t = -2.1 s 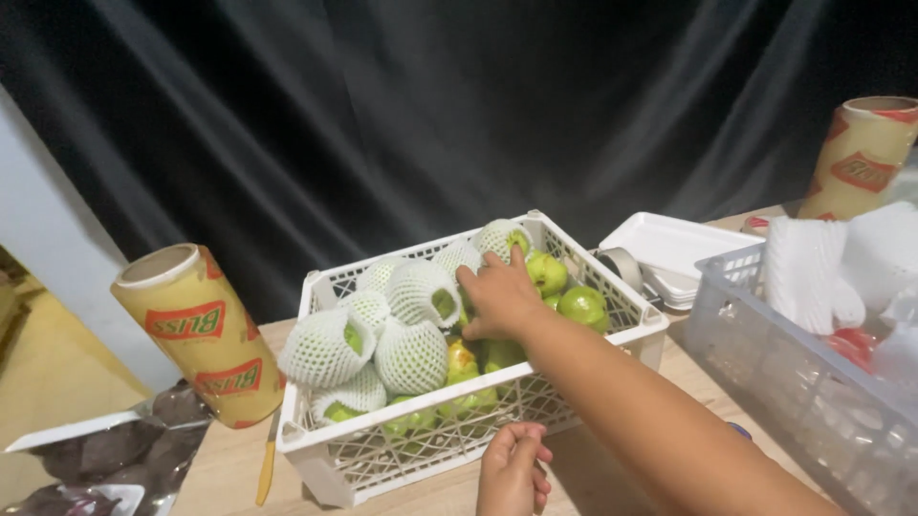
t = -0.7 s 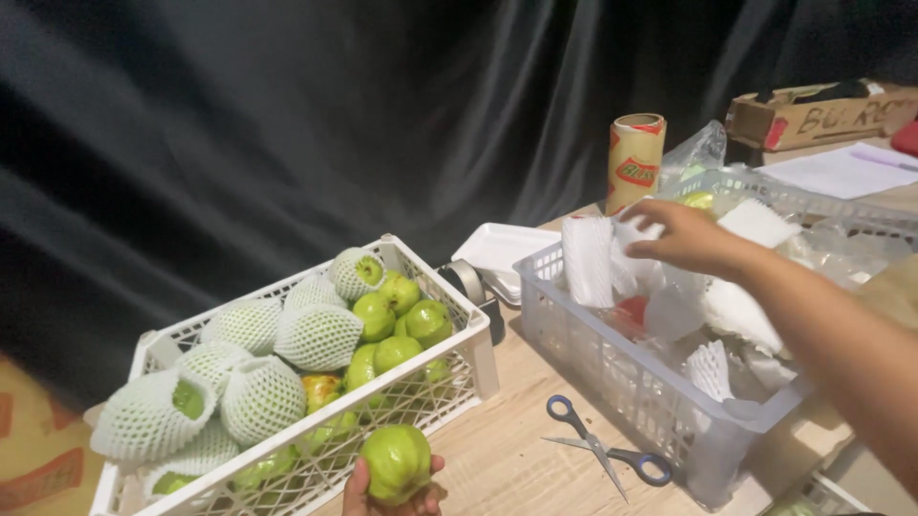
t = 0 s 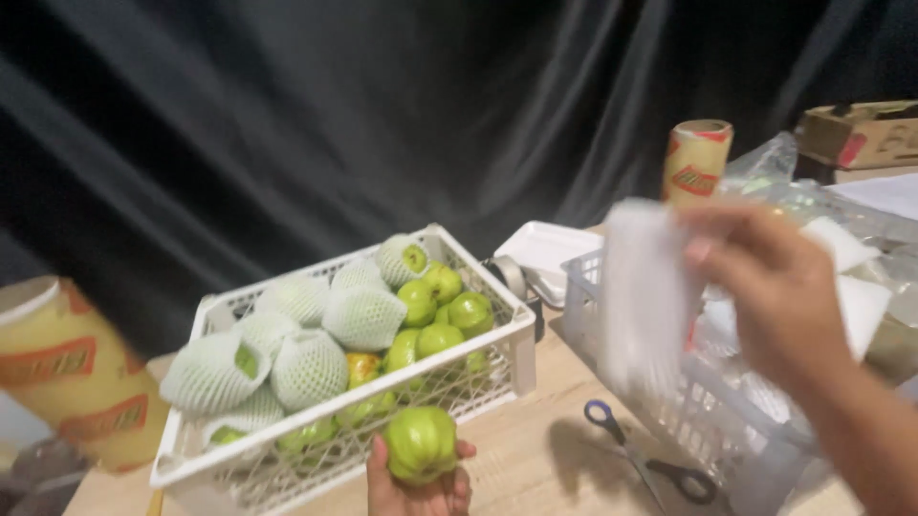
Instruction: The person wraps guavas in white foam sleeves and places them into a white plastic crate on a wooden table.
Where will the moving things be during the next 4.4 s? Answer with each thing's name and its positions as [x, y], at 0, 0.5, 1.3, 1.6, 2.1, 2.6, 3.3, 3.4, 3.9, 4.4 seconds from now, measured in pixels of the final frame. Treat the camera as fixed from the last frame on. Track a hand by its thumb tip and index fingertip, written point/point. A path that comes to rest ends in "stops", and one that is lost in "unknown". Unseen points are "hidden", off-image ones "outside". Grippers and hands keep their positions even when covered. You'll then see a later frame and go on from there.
green guava: [420, 443] [395, 443] [443, 450] [449, 456] [449, 455] [454, 460] [467, 449] [465, 449] [462, 471] [479, 469]
white foam net sleeve: [645, 298] outside [519, 507] [512, 499] [504, 479] [499, 507] [496, 494] [502, 475] [470, 502] [480, 458]
left hand: [379, 440]/[449, 429] [351, 445]/[421, 422] [418, 437]/[456, 431] [446, 441]/[444, 429] [461, 457]/[453, 431] [420, 458]/[467, 435] [427, 439]/[456, 434] [434, 438]/[433, 428] [421, 435]/[401, 420] [454, 460]/[422, 428]
right hand: [684, 258]/[677, 234] [468, 460]/[476, 461] [479, 437]/[478, 433] [478, 431]/[476, 427] [480, 419]/[480, 421] [475, 415]/[470, 429] [466, 440]/[450, 419] [473, 428]/[456, 419] [477, 448]/[437, 460] [498, 397]/[457, 426]

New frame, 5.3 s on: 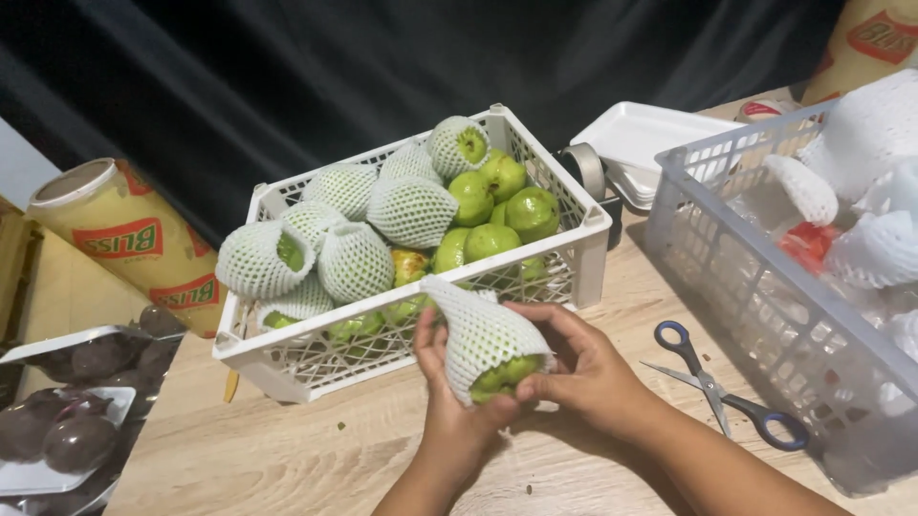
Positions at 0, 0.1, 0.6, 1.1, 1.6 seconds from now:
green guava: [498, 364] [502, 366] [467, 357] [524, 336] [550, 322]
white foam net sleeve: [485, 340] [496, 341] [475, 334] [523, 323] [540, 328]
left hand: [494, 392]/[432, 312] [521, 398]/[460, 309] [492, 385]/[441, 320] [482, 381]/[488, 351] [523, 412]/[507, 413]
right hand: [516, 397]/[510, 319] [524, 388]/[527, 332] [513, 387]/[518, 349] [518, 386]/[542, 299] [524, 395]/[561, 286]

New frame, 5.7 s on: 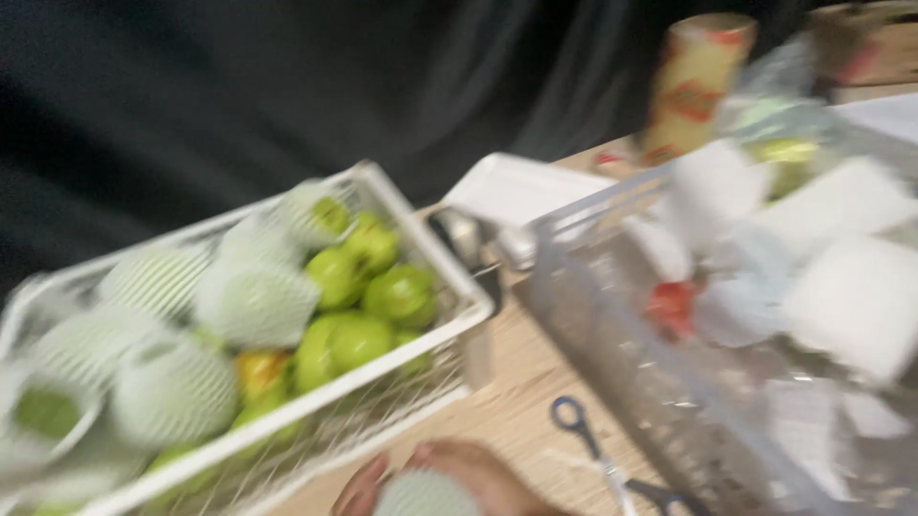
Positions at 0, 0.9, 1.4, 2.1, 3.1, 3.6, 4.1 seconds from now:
green guava: [426, 500] [416, 485] [420, 472] [422, 491] [365, 504] outside outside
white foam net sleeve: [426, 497] [405, 490] [425, 466] [427, 489] [375, 501] outside outside
left hand: [383, 484]/[391, 459] outside/[367, 453] outside/[353, 432] outside/[388, 454] outside/[329, 465] outside/[364, 474] [349, 500]/[356, 477]
right hand: [415, 455]/[407, 477] [452, 401]/[441, 422] [461, 404]/[420, 423] [455, 404]/[456, 413] [430, 433]/[385, 447] unknown

